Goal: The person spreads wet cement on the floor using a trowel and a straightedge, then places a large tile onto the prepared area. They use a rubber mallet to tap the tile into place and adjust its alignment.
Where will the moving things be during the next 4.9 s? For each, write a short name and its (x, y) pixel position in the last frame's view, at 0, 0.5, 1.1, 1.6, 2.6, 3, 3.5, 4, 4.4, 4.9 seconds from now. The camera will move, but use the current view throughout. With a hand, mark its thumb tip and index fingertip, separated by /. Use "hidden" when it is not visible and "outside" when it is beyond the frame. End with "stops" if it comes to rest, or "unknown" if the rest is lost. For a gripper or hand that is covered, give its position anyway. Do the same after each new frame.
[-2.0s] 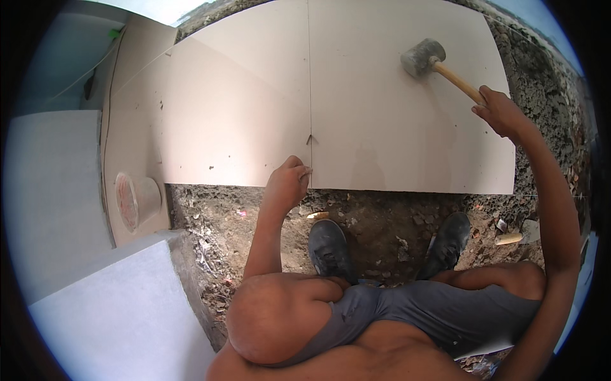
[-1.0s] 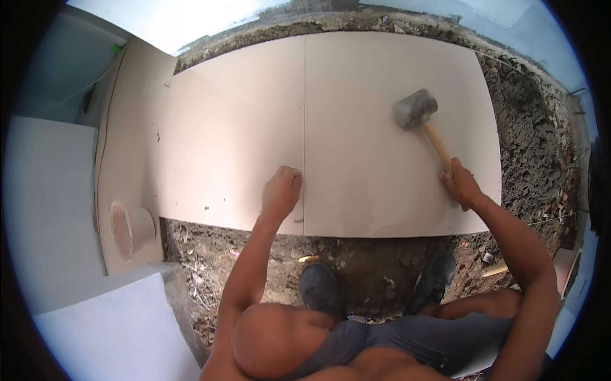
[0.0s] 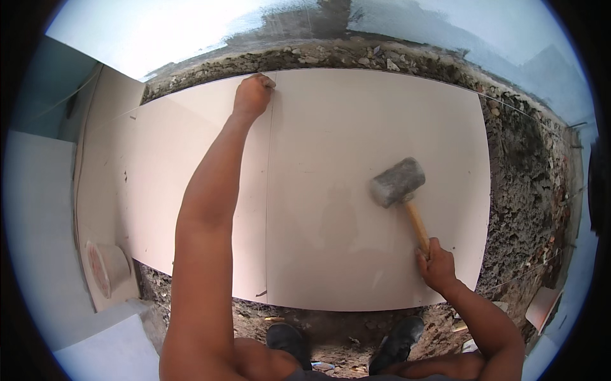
rubber mallet with wooden handle: (407, 199) (398, 201) (416, 198) (422, 191) (414, 200) (413, 200) (407, 196) (414, 187) (429, 200) (416, 238)
small flat tile spacer: (271, 85) (270, 83) (268, 80) (269, 84) (271, 92) (271, 99) (270, 100) stops
left hand: (269, 89)/(271, 86) (266, 92)/(265, 93) (273, 89)/(275, 86) (280, 89)/(281, 86) (274, 95)/(274, 93) (275, 102)/(277, 98) (275, 113)/(264, 95) (276, 243)/(240, 190) (280, 245)/(242, 194) (258, 243)/(233, 191)
right hand: (418, 253)/(428, 248) (416, 253)/(426, 246) (426, 250)/(434, 242) (429, 244)/(438, 236) (423, 252)/(433, 247) (422, 252)/(432, 246) (419, 250)/(431, 244) (425, 239)/(434, 235) (443, 267)/(444, 274) (422, 295)/(422, 293)

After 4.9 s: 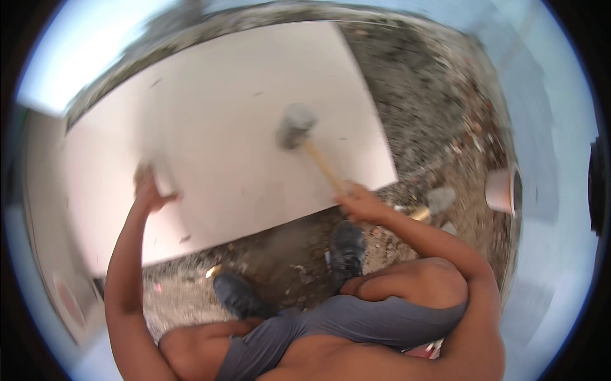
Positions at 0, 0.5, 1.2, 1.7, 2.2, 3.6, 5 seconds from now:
rubber mallet with wooden handle: (308, 145) (322, 124) (331, 38) (355, 69) (339, 85) (395, 65) (262, 115)
left hand: (180, 200)/(152, 161) (290, 158)/(272, 102) (299, 152)/(275, 97) (294, 143)/(268, 110) (295, 140)/(270, 111) (361, 213)/(362, 210) (202, 147)/(175, 115)
right hand: (337, 195)/(342, 198) (357, 173)/(362, 182) (353, 101)/(356, 115) (377, 135)/(380, 152) (368, 148)/(372, 159) (417, 125)/(416, 141) (314, 150)/(328, 159)

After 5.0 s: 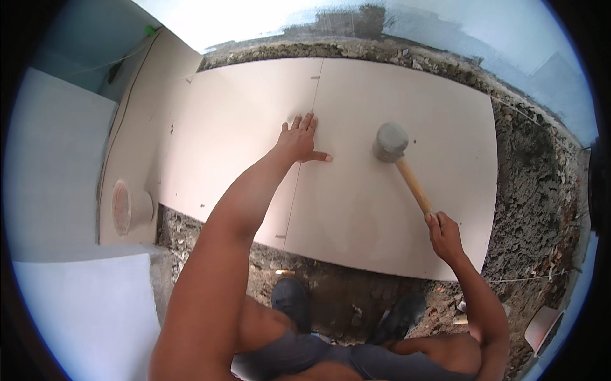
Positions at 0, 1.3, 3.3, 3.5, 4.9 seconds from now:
rubber mallet with wooden handle: (400, 163) (418, 99) (413, 143) stops
pointed trowel with wooden handle: hidden hidden (454, 344) outside outside
left hand: (329, 162)/(313, 117) (361, 111)/(334, 89) (270, 262)/(263, 235) (218, 354)/(213, 328) outside
right hand: (429, 217)/(435, 229) (437, 153)/(443, 160) (431, 351)/(436, 355) outside outside

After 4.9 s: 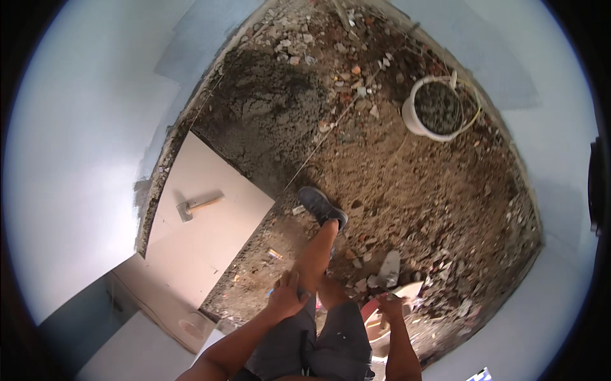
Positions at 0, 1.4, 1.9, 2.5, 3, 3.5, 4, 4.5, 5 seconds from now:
pointed trowel with wooden handle: (389, 274) (240, 41) (228, 43) (281, 34) (262, 80) (268, 103) (232, 105) (221, 94) (230, 87)
left hand: (307, 296)/(294, 273) (302, 204)/(291, 206) (293, 203)/(277, 210) (299, 197)/(281, 201) (305, 200)/(286, 207) (311, 199)/(289, 202) (312, 212)/(294, 218) (319, 204)/(298, 209) (327, 204)/(309, 206)
right hand: (378, 298)/(382, 299) (247, 53)/(250, 47) (236, 54)/(238, 50) (296, 38)/(299, 27) (277, 75)/(281, 69) (275, 99)/(282, 93) (240, 93)/(248, 88) (232, 89)/(226, 84) (255, 82)/(249, 72)

